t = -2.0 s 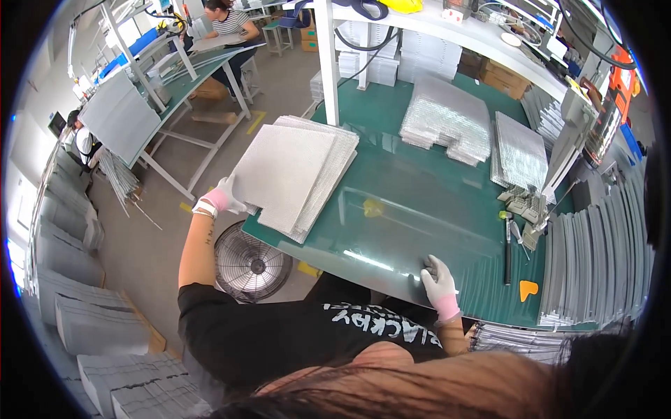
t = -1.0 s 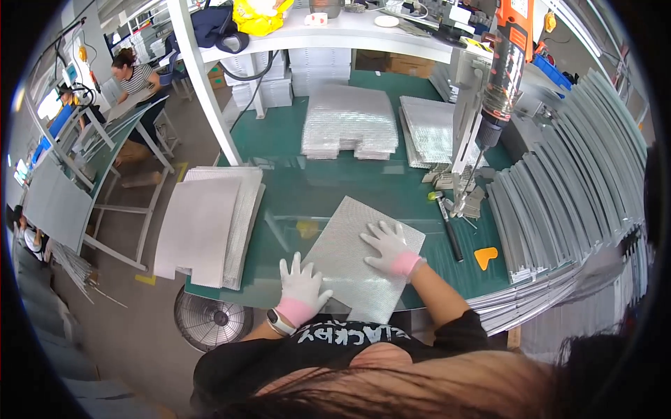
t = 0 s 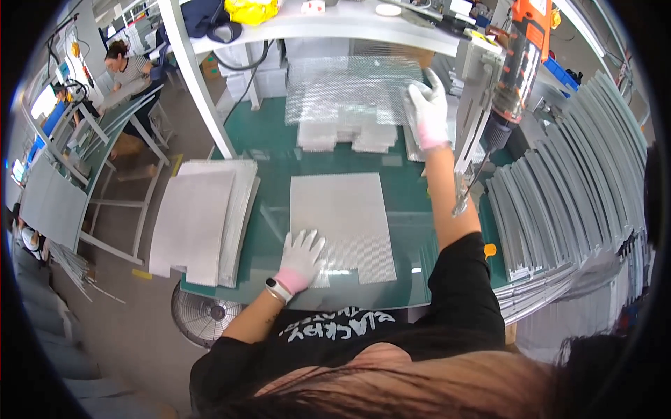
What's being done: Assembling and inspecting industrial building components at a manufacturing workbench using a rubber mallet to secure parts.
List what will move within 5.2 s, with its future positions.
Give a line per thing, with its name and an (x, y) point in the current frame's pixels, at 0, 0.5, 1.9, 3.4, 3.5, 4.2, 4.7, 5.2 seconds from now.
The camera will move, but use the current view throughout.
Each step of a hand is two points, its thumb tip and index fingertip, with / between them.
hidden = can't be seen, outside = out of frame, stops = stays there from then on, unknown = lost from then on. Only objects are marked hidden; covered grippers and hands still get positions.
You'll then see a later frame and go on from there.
fine notched metal mesh sheet: (341, 225) (338, 225) (329, 256) (314, 244) stops
coarse see-through mesh sheet: (354, 91) (337, 222) (443, 210) stops
fine notched metal mesh sheet: (193, 224) (193, 224) (193, 224) (193, 222) (184, 216) (171, 193) (136, 193) (218, 231)
left hand: (323, 261)/(322, 238) (308, 256)/(280, 227) (306, 315)/(311, 292) (195, 275)/(198, 252) (178, 262)/(180, 243) (156, 248)/(153, 239) (121, 250)/(117, 246) (244, 296)/(242, 281)
right hand: (412, 90)/(427, 73) (390, 253)/(395, 234) (468, 256)/(480, 242) (344, 272)/(344, 250) (346, 270)/(345, 251) (217, 250)/(213, 225) (222, 239)/(219, 234) (246, 249)/(232, 227)

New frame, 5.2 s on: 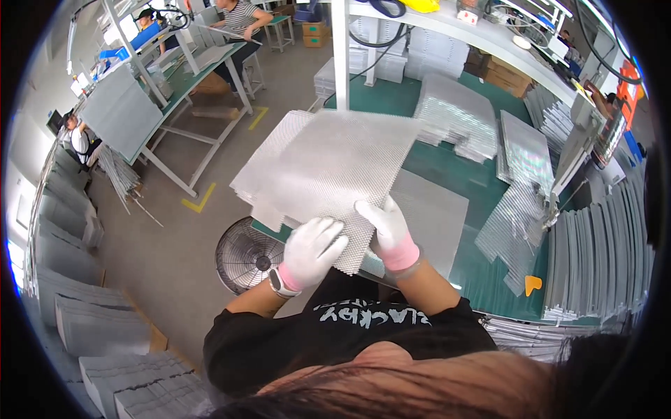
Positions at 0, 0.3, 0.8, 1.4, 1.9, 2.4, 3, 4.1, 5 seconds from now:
fine notched metal mesh sheet: (335, 180) (368, 168) (392, 189) (463, 243) (476, 241) (428, 235) (426, 228) stops
stack of fine notched mesh sheets: (275, 168) (275, 168) (275, 168) (275, 168) (275, 168) (275, 168) (275, 168) (304, 171) (305, 166)
left hand: (335, 250)/(342, 235) (352, 260)/(362, 235) (335, 204)/(330, 187) (410, 240)/(409, 214) (393, 236)/(392, 216) (263, 179)/(257, 164) (323, 207)/(319, 185) (254, 166)/(259, 159) (282, 186)/(284, 173)
right hand: (366, 204)/(352, 181) (404, 210)/(403, 200) (438, 233)/(438, 220) (487, 279)/(490, 270) (504, 279)/(503, 268) (464, 262)/(480, 251) (353, 234)/(357, 221) (313, 223)/(313, 205) (316, 212)/(321, 194)

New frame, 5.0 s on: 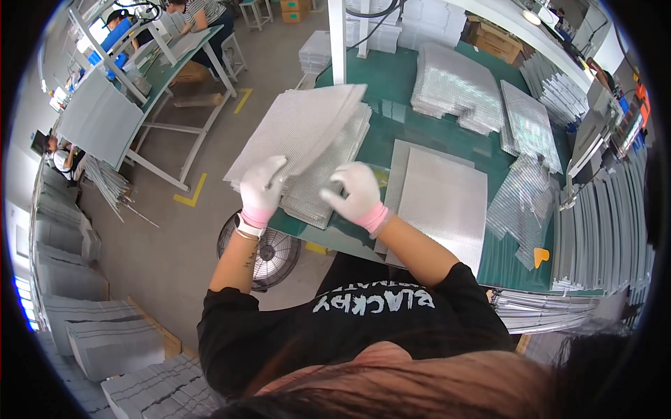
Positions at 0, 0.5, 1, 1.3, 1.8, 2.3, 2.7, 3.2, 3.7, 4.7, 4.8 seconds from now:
stack of fine notched mesh sheets: (305, 150) (310, 153) (304, 154) (301, 151) (308, 151) (300, 151) (303, 152) (304, 155) (294, 161) (289, 175) (300, 176)
left hand: (282, 175)/(284, 161) (269, 161)/(266, 148) (303, 209)/(310, 184) (305, 214)/(305, 178) (271, 162)/(268, 146) (286, 186)/(281, 165) (280, 185)/(276, 160) (261, 158)/(260, 157) (253, 163)/(256, 167) (270, 185)/(241, 153) (288, 187)/(255, 149)
right hand: (323, 200)/(326, 180) (329, 227)/(321, 202) (346, 169)/(338, 165) (349, 165)/(339, 157) (311, 209)/(311, 183) (344, 210)/(344, 192) (344, 174)/(353, 168) (339, 174)/(345, 162) (343, 177)/(346, 164) (324, 206)/(328, 184) (327, 196)/(326, 188)

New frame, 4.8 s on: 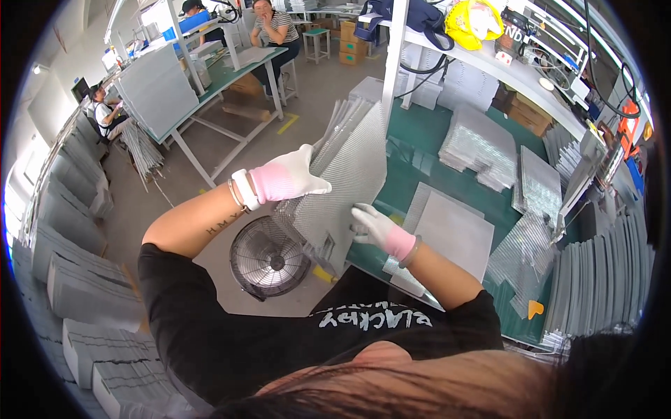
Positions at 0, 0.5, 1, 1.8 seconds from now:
stack of fine notched mesh sheets: (335, 189) (347, 190) (406, 215) (398, 237)
left hand: (328, 188)/(306, 154) (331, 164)/(344, 155) (398, 230)/(406, 203) (334, 264)/(339, 251)
right hand: (354, 210)/(352, 208) (384, 182)/(379, 177) (433, 206)/(417, 202) (439, 255)/(440, 250)

